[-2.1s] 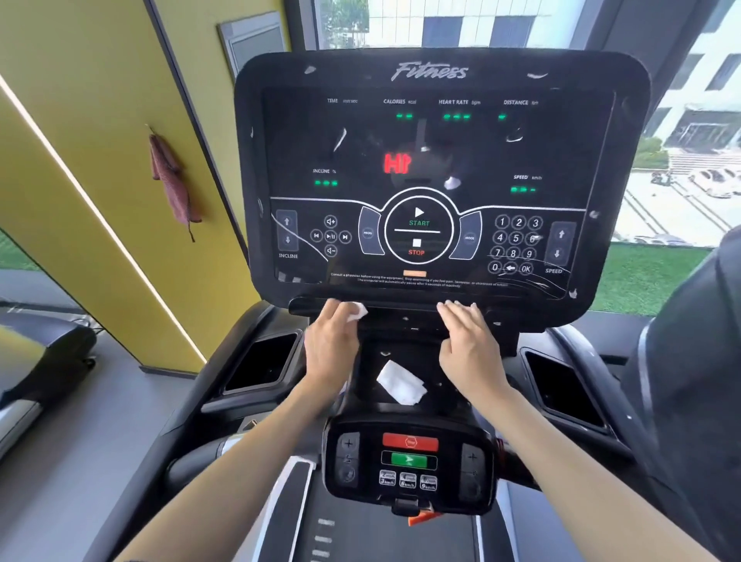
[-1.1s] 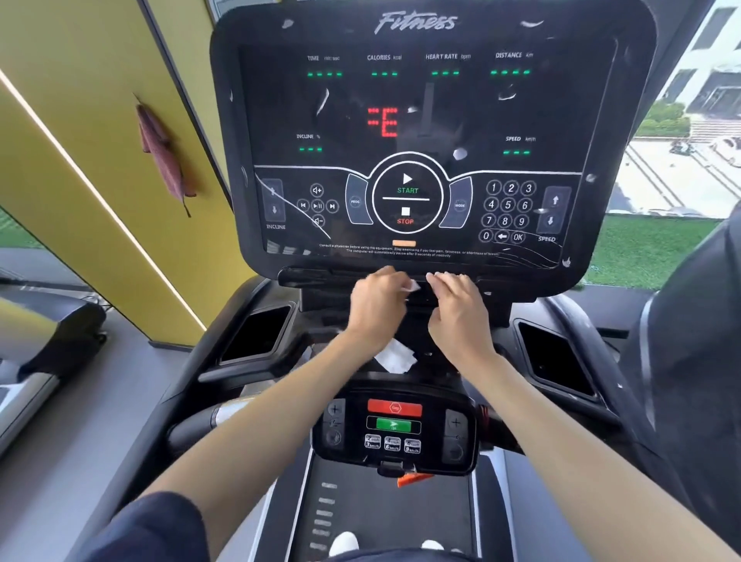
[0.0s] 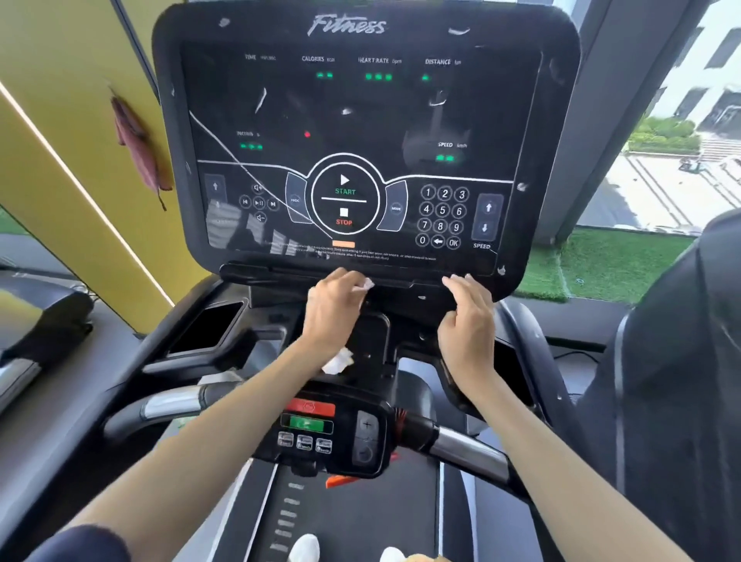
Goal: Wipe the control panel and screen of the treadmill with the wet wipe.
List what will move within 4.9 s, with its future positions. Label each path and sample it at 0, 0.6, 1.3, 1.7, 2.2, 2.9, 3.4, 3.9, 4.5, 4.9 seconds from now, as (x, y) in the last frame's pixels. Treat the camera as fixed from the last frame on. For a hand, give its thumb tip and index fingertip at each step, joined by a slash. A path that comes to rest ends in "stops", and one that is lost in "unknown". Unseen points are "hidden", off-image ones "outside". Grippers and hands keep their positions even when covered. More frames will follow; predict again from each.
white wet wipe: (365, 285) (386, 286) (411, 294) (438, 292) (435, 292) (436, 278) (443, 281) (352, 277) (272, 268) (240, 260)
left hand: (361, 292)/(363, 289) (379, 289)/(380, 290) (408, 297)/(407, 301) (437, 295)/(434, 298) (433, 298)/(431, 297) (410, 283)/(434, 279) (409, 293)/(439, 282) (324, 296)/(349, 282) (244, 280)/(269, 274) (212, 276)/(237, 260)
right hand: (463, 319)/(450, 282) (480, 308)/(474, 253) (482, 311)/(472, 262) (493, 316)/(488, 275) (492, 318)/(493, 275) (489, 317)/(488, 276) (476, 315)/(472, 270) (393, 303)/(377, 263) (301, 276)/(288, 240) (271, 277)/(258, 241)

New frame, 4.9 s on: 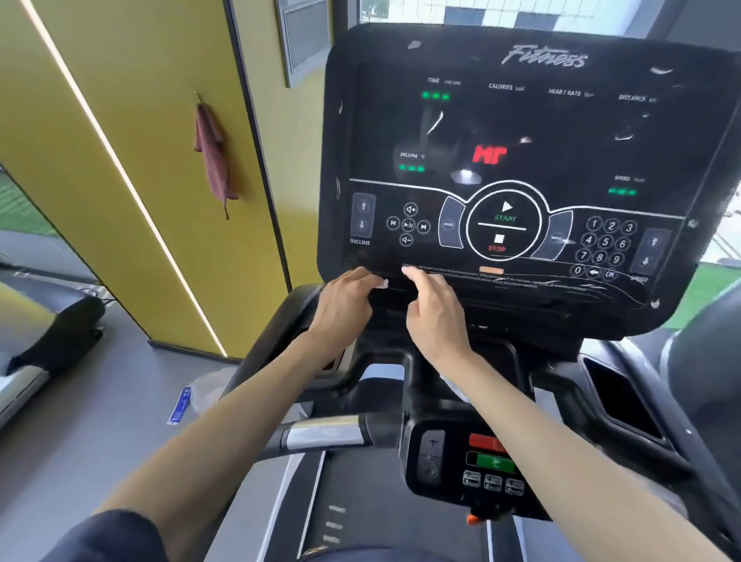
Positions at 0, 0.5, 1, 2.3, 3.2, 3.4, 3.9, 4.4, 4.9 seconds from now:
white wet wipe: (382, 283) (359, 285) (348, 275) (325, 224) (335, 159) (340, 95) (342, 95) (373, 44) (396, 25)
left hand: (352, 298)/(378, 282) (343, 291)/(355, 279) (338, 291)/(354, 276) (326, 260)/(336, 222) (351, 191)/(346, 158) (351, 126)/(346, 89) (359, 129)/(350, 94) (398, 68)/(385, 27) (410, 52)/(399, 10)
right hand: (423, 302)/(408, 265) (399, 310)/(385, 280) (383, 303)/(374, 285) (388, 223)/(388, 184) (392, 188)/(388, 153) (389, 193)/(389, 154) (397, 191)/(390, 158) (425, 146)/(433, 90) (426, 131)/(431, 93)

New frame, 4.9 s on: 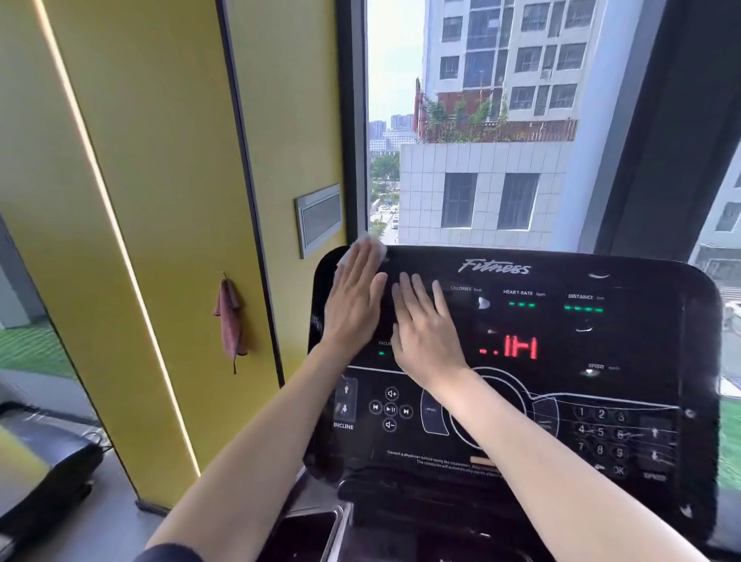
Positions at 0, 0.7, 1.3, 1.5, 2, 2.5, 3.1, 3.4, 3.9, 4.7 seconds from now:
white wet wipe: (366, 251) (394, 264) (399, 255) (394, 251) (386, 244) (459, 263) (443, 244) (458, 246) (495, 250) (575, 260)
left hand: (377, 271)/(370, 239) (401, 292)/(400, 255) (422, 282)/(413, 248) (405, 276)/(398, 242) (411, 267)/(394, 237) (479, 297)/(470, 259) (469, 268)/(447, 235) (479, 275)/(462, 238) (525, 281)/(500, 246) (599, 297)/(574, 252)
right hand: (399, 326)/(403, 291) (458, 299)/(473, 260) (465, 303)/(474, 264) (468, 304)/(474, 264) (471, 307)/(474, 266) (517, 297)/(532, 253) (528, 317)/(534, 274) (527, 314)/(533, 274) (597, 313)/(601, 263) (616, 317)/(626, 276)

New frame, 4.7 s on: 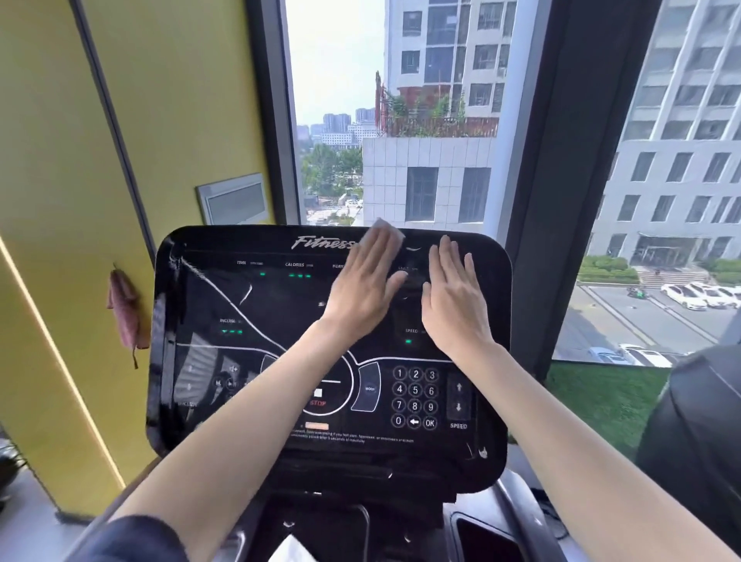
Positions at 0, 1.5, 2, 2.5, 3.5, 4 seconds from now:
white wet wipe: (386, 234) (450, 248) (449, 231) (500, 269) (506, 327) (502, 291)
left hand: (401, 267)/(391, 228) (453, 289)/(453, 243) (475, 267)/(461, 226) (489, 301)/(506, 262) (491, 364)/(508, 327) (498, 327)/(512, 289)
right hand: (430, 286)/(438, 249) (485, 301)/(492, 235) (507, 325)/(518, 258) (525, 360)/(515, 301) (508, 450)/(491, 391) (506, 449)/(492, 396)

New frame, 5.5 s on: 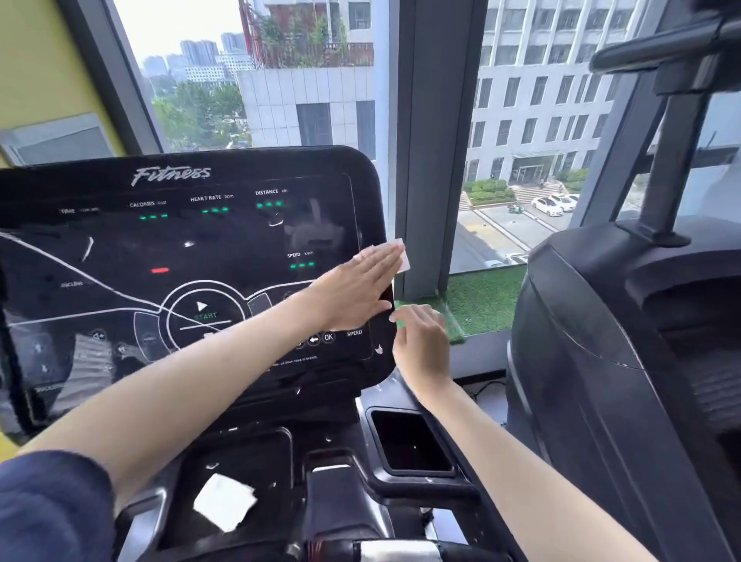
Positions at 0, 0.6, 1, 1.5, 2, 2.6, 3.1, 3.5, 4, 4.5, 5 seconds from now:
white wet wipe: (395, 256) (401, 333) (404, 346) (406, 366) (408, 377) (388, 345) (393, 356) (383, 383) (380, 380) (305, 382) (231, 399)
left hand: (394, 297)/(400, 251) (384, 376)/(408, 332) (388, 385)/(410, 347) (398, 412)/(410, 366) (381, 387)/(397, 379) (361, 354)/(372, 355) (375, 348)/(392, 348) (363, 363)/(374, 370) (343, 368)/(373, 372) (278, 374)/(294, 377) (192, 395)/(219, 395)
right hand: (413, 329)/(393, 324) (421, 364)/(407, 354) (425, 369)/(409, 349) (403, 380)/(398, 365) (407, 378)/(402, 369) (405, 375)/(401, 344) (413, 379)/(406, 344) (423, 379)/(408, 341) (410, 387)/(396, 359) (361, 406)/(342, 369) (273, 428)/(251, 400)

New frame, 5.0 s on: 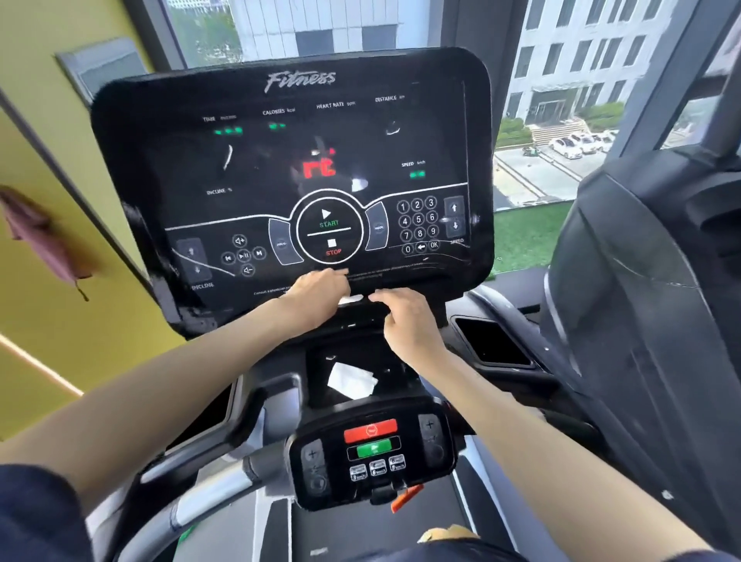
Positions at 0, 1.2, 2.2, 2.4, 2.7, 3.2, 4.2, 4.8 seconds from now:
white wet wipe: (350, 299) (152, 339) (170, 188) (148, 137) (217, 152) (253, 172) (172, 135) (213, 173)
left hand: (319, 295)/(337, 297) (126, 339)/(133, 348) (144, 201)/(158, 192) (128, 162)/(139, 131) (194, 197)/(214, 157) (237, 202)/(249, 168) (158, 200)/(166, 137) (194, 206)/(214, 168)
right hand: (399, 317)/(374, 296) (270, 333)/(248, 312) (267, 260)/(254, 250) (304, 221)/(286, 180) (318, 218)/(290, 166) (303, 193)/(287, 159) (305, 186)/(284, 153) (300, 185)/(285, 153)

